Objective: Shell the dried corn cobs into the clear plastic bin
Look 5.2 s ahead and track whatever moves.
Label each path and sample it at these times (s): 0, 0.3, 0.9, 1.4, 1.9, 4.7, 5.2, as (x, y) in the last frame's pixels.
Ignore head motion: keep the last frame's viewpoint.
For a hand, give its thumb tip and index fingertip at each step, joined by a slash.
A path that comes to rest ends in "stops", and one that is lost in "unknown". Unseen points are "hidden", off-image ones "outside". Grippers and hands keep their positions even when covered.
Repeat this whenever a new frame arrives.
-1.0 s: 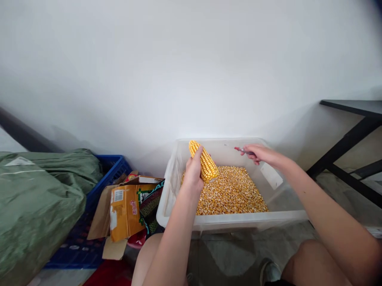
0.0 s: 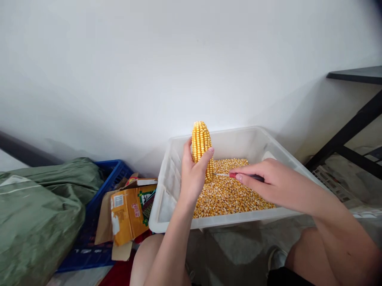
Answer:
yellow dried corn cob: (202, 151) (204, 150) (200, 149) (199, 151) (200, 158) (212, 173) (217, 166)
small red-handled metal tool: (238, 176) (239, 177) (229, 179) (226, 176) (228, 176) hidden hidden
left hand: (213, 150)/(201, 138) (214, 149)/(204, 139) (210, 149)/(198, 139) (207, 150)/(198, 141) (206, 153)/(200, 147) (220, 165)/(220, 175) (224, 169)/(219, 171)
right hand: (239, 179)/(238, 187) (236, 179)/(239, 189) (231, 179)/(230, 189) (228, 177)/(226, 187) (230, 174)/(222, 179) (224, 180)/(219, 184) (224, 184)/(222, 185)

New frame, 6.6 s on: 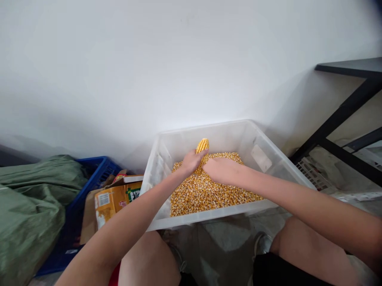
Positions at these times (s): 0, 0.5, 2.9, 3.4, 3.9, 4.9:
yellow dried corn cob: (202, 153) (199, 163) (202, 164) (201, 155) stops
small red-handled metal tool: hidden hidden hidden (213, 162) (211, 167) (209, 170)
left hand: (208, 152)/(205, 157) (207, 155)/(208, 165) (207, 155)/(209, 165) (206, 147)/(208, 154) unknown
right hand: (212, 174)/(212, 177) (207, 173)/(206, 177) (213, 170)/(212, 170) (204, 170)/(208, 164) (210, 167)/(216, 173) (210, 173)/(212, 176)

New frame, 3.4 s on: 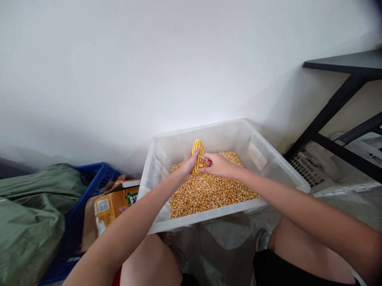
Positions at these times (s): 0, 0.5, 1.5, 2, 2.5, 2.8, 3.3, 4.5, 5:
small red-handled metal tool: (208, 162) (207, 168) (205, 171) (204, 173) (203, 172) (203, 172) (202, 172) (205, 167) (205, 168)
right hand: (200, 171)/(204, 165) (205, 167)/(212, 173) (206, 173)/(208, 176) (206, 174)/(211, 178) (208, 178)/(207, 180) (207, 177)/(205, 176) (204, 173)/(207, 177) (200, 173)/(208, 171) (197, 177)/(208, 173)

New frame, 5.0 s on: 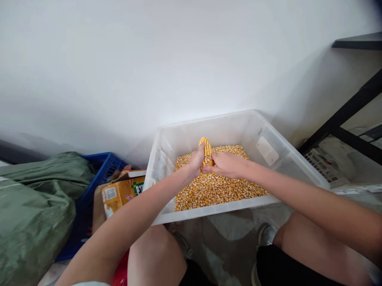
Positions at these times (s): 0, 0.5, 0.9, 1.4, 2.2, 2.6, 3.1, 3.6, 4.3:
yellow dried corn cob: hidden (208, 154) (198, 149) (198, 150) (198, 143) stops
small red-handled metal tool: (211, 161) (211, 162) (210, 162) (209, 158) (226, 164) (221, 162) (220, 161) (222, 166) (225, 164)
right hand: (204, 169)/(215, 166) (211, 156)/(216, 164) (213, 164)/(215, 169) (214, 161)/(215, 163) (210, 145)/(210, 160) (209, 153)/(212, 158) (207, 154)/(211, 155) (206, 148)/(209, 158) (208, 156)/(210, 159)

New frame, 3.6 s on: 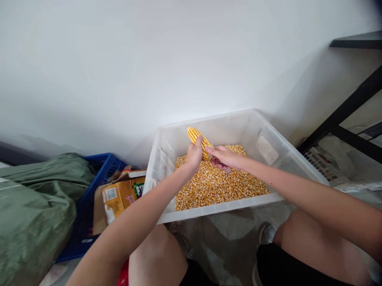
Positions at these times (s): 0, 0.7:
right hand: (205, 148)/(209, 158) (208, 156)/(210, 158)

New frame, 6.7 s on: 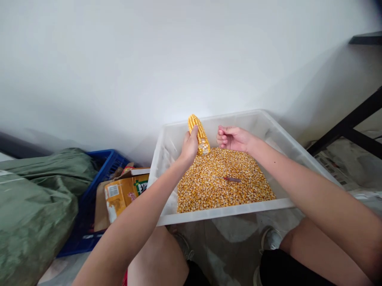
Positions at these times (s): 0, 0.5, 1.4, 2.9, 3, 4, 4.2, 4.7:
yellow dried corn cob: hidden (202, 132) (202, 138) (208, 145) (205, 146) (205, 143) (203, 143) (198, 137)
right hand: (218, 127)/(223, 134) (226, 119)/(224, 145) (234, 113)/(233, 133) (236, 112)/(228, 124) (245, 104)/(234, 122) (217, 135)/(222, 140) (216, 136)/(216, 138) (214, 137)/(217, 142)

